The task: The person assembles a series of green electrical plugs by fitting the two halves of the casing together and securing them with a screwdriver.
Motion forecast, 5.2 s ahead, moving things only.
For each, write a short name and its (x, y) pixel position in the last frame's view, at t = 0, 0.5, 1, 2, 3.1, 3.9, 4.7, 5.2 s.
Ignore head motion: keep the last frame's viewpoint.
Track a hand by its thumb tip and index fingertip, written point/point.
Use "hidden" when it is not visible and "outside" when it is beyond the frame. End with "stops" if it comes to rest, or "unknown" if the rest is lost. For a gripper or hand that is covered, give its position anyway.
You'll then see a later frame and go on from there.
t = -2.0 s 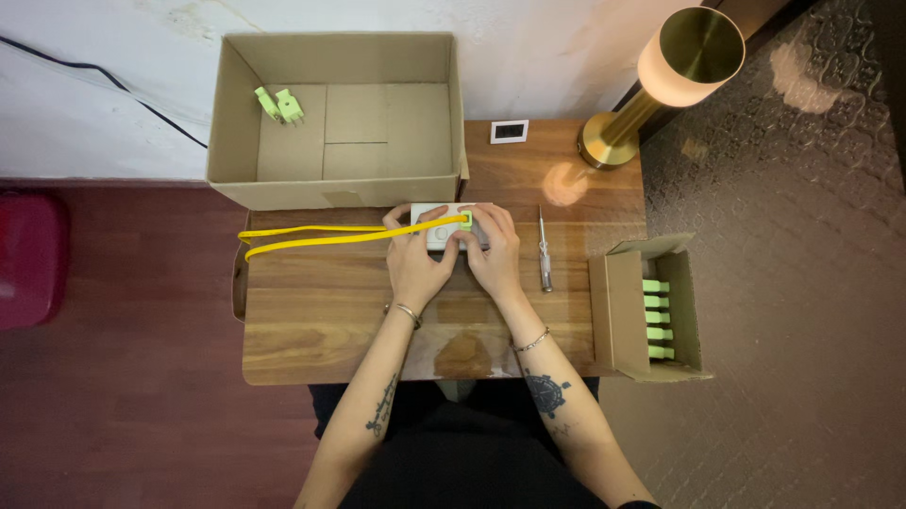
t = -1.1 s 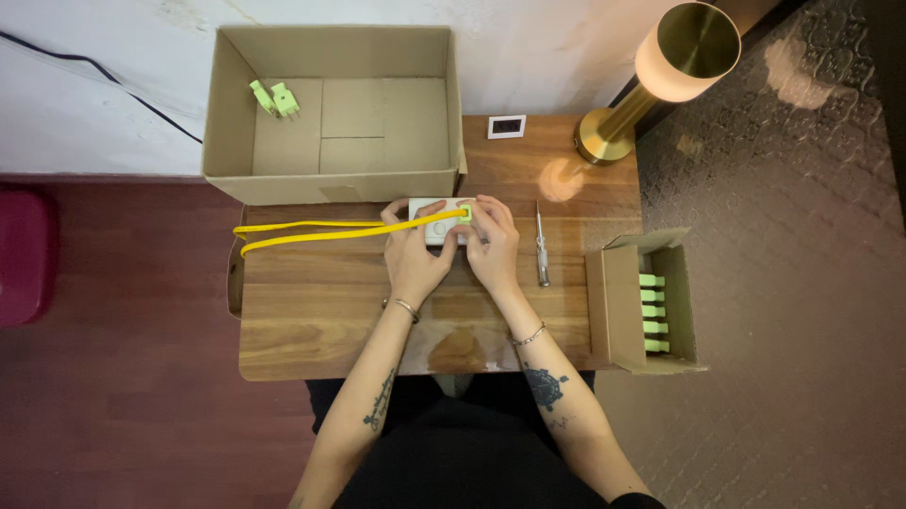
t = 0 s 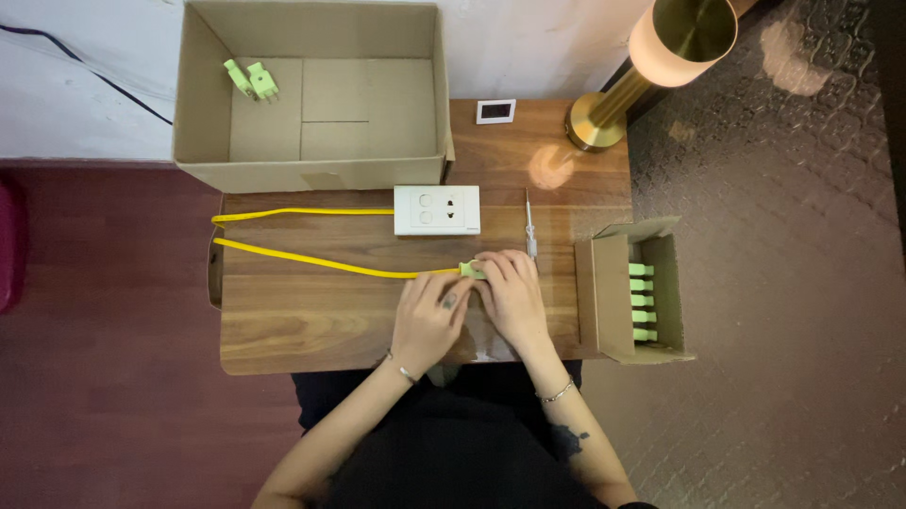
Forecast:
clear tester screwdriver: (529, 229) (529, 229) (533, 236) (517, 259) (507, 261) stops
left hand: (463, 293)/(471, 278) (478, 284)/(475, 264) (488, 284)/(482, 263) stops
right hand: (471, 282)/(476, 269) (505, 270)/(508, 246) (526, 251)/(542, 255) (503, 250)/(520, 250) (496, 261)/(496, 255) (496, 268)/(496, 259) (497, 263)/(491, 251) (488, 268)/(487, 252)

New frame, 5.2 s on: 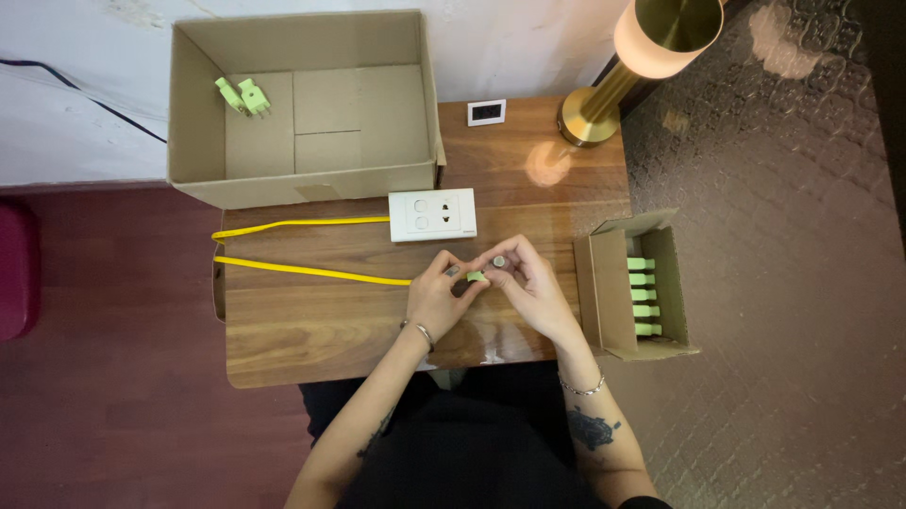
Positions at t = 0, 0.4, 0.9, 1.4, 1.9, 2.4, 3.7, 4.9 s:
right hand: (483, 270)/(482, 254) (497, 263)/(477, 248) (485, 270)/(486, 260) (474, 277)/(482, 258) (486, 273)/(484, 239) (498, 258)/(478, 240) (489, 268)/(480, 260) (477, 281)/(492, 262)

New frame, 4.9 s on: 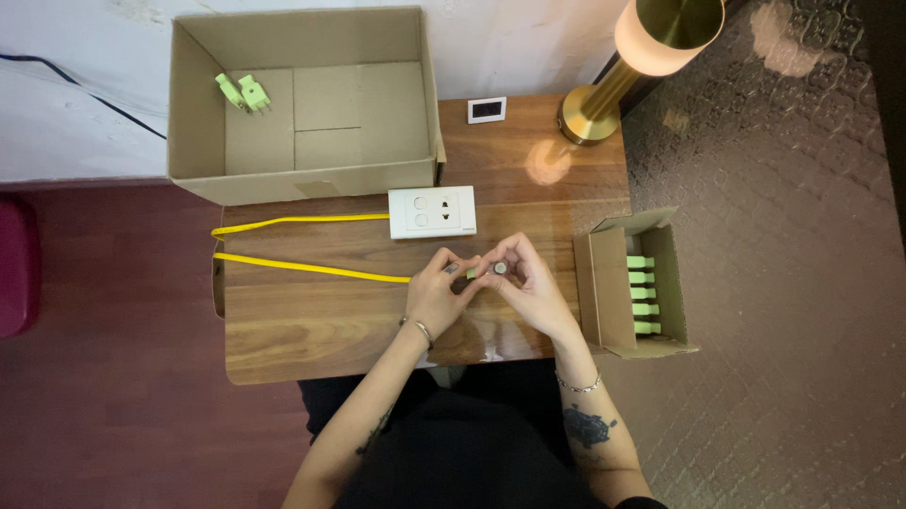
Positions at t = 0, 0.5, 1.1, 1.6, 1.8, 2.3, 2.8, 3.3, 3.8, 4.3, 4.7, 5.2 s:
green plug cover half: (473, 271) (479, 269) (481, 270) (483, 268) (483, 269) (482, 269) (483, 268) (480, 287) (480, 287) (480, 286) (493, 263) (490, 265)
clear tester screwdriver: (495, 267) (494, 255) (494, 257) (534, 230) (530, 225) stops
left hand: (484, 283)/(479, 265) (485, 284)/(479, 263) (486, 283)/(480, 262) (485, 283)/(480, 262) (485, 283)/(481, 262) (486, 283)/(480, 261) (481, 288)/(478, 262) (474, 305)/(475, 280) (455, 298)/(459, 290) stops
right hand: (477, 278)/(491, 258) (496, 263)/(483, 237) (487, 263)/(485, 247) (532, 238)/(541, 232) (532, 243)/(529, 236) (526, 257)/(521, 246) (510, 274)/(503, 257) (485, 298)/(486, 279) (484, 297)/(485, 277) (488, 296)/(489, 276) (499, 277)/(504, 255) (503, 274)/(502, 269)

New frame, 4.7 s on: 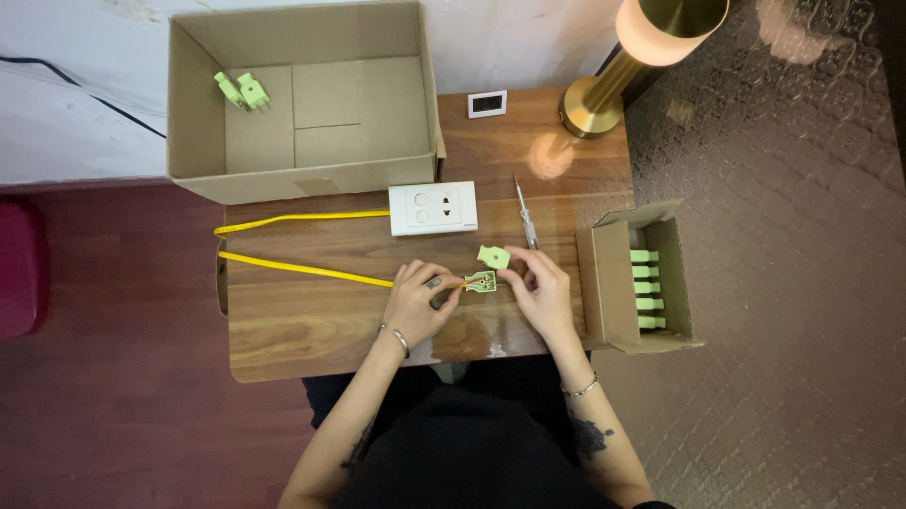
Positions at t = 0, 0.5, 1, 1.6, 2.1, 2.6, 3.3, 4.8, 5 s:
left hand: (456, 292)/(461, 286) (456, 293)/(460, 289) (457, 293)/(460, 289) (456, 293)/(460, 289) (457, 293)/(460, 290) (456, 294)/(460, 289) (456, 293)/(459, 289) (449, 292)/(451, 288) (426, 273)/(427, 271)
right hand: (501, 271)/(505, 249) (504, 268)/(503, 263) (505, 266)/(503, 265) (508, 267)/(505, 265) (505, 278)/(501, 279) (512, 271)/(509, 270) (504, 283)/(499, 279) (489, 292)/(492, 274) (490, 292)/(493, 274)

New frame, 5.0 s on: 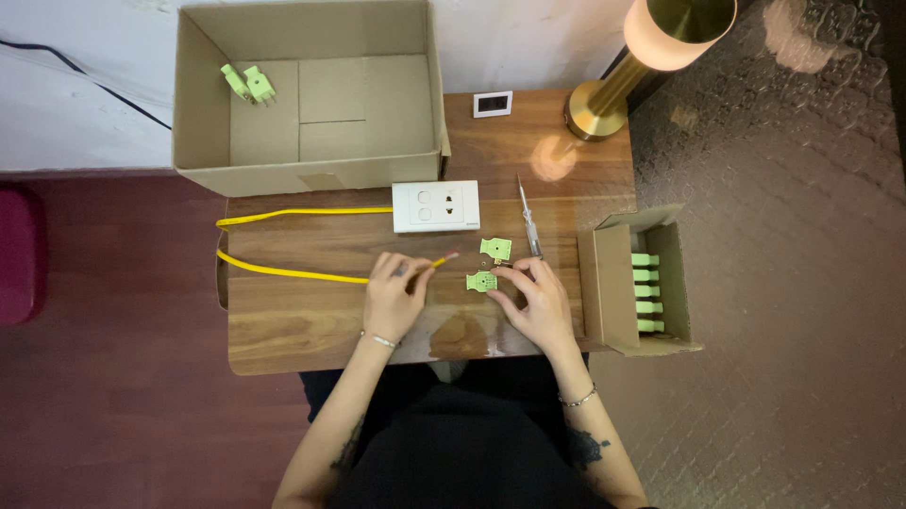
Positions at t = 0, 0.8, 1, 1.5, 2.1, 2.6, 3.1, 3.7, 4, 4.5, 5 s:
metal plug prong: (503, 262) (503, 262) (503, 262) (503, 262) (503, 262) (503, 262) (503, 262) (503, 263) (502, 264) (497, 280) (499, 279)
metal plug prong: hidden hidden hidden hidden (503, 270) (499, 279) (497, 287) stops
left hand: (428, 270)/(428, 268) (429, 246)/(431, 243) (424, 248)/(428, 244) (455, 275)/(454, 261) (478, 297)/(476, 278) stops
right hand: (491, 292)/(495, 274) (490, 291)/(493, 273) (490, 291)/(494, 274) (490, 293)/(492, 276) (511, 275)/(512, 272) (504, 281)/(503, 279) (498, 291)/(498, 288) (518, 270)/(514, 264) (514, 269)/(511, 266) (504, 279)/(501, 277) (513, 269)/(506, 260)

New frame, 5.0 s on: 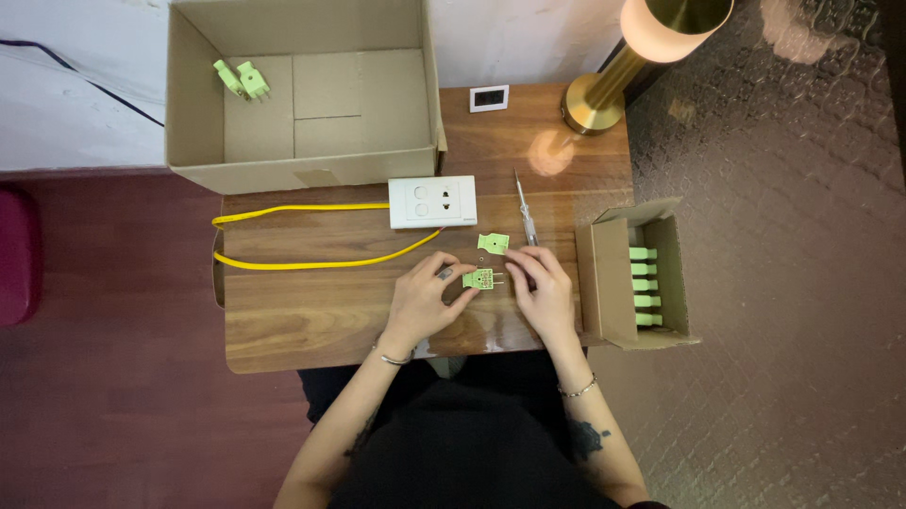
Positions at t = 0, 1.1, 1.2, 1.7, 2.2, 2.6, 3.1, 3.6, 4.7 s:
green plug cover half: (494, 243) (492, 241) (493, 241) (491, 253) (480, 276) stops
left hand: (472, 294)/(473, 275) (472, 293)/(472, 274) (473, 292)/(471, 274) (471, 291)/(472, 272) (470, 291)/(471, 266) (471, 291)/(473, 268) (471, 292)/(470, 276) (468, 292)/(471, 279) (458, 275)/(458, 271)
right hand: (510, 264)/(504, 255) (497, 251)/(494, 228) (494, 255)/(497, 230) (489, 270)/(494, 244) (485, 293)/(483, 266) (483, 291)/(483, 268) (485, 292)/(483, 274) (493, 293)/(491, 282) (487, 293)/(489, 282)

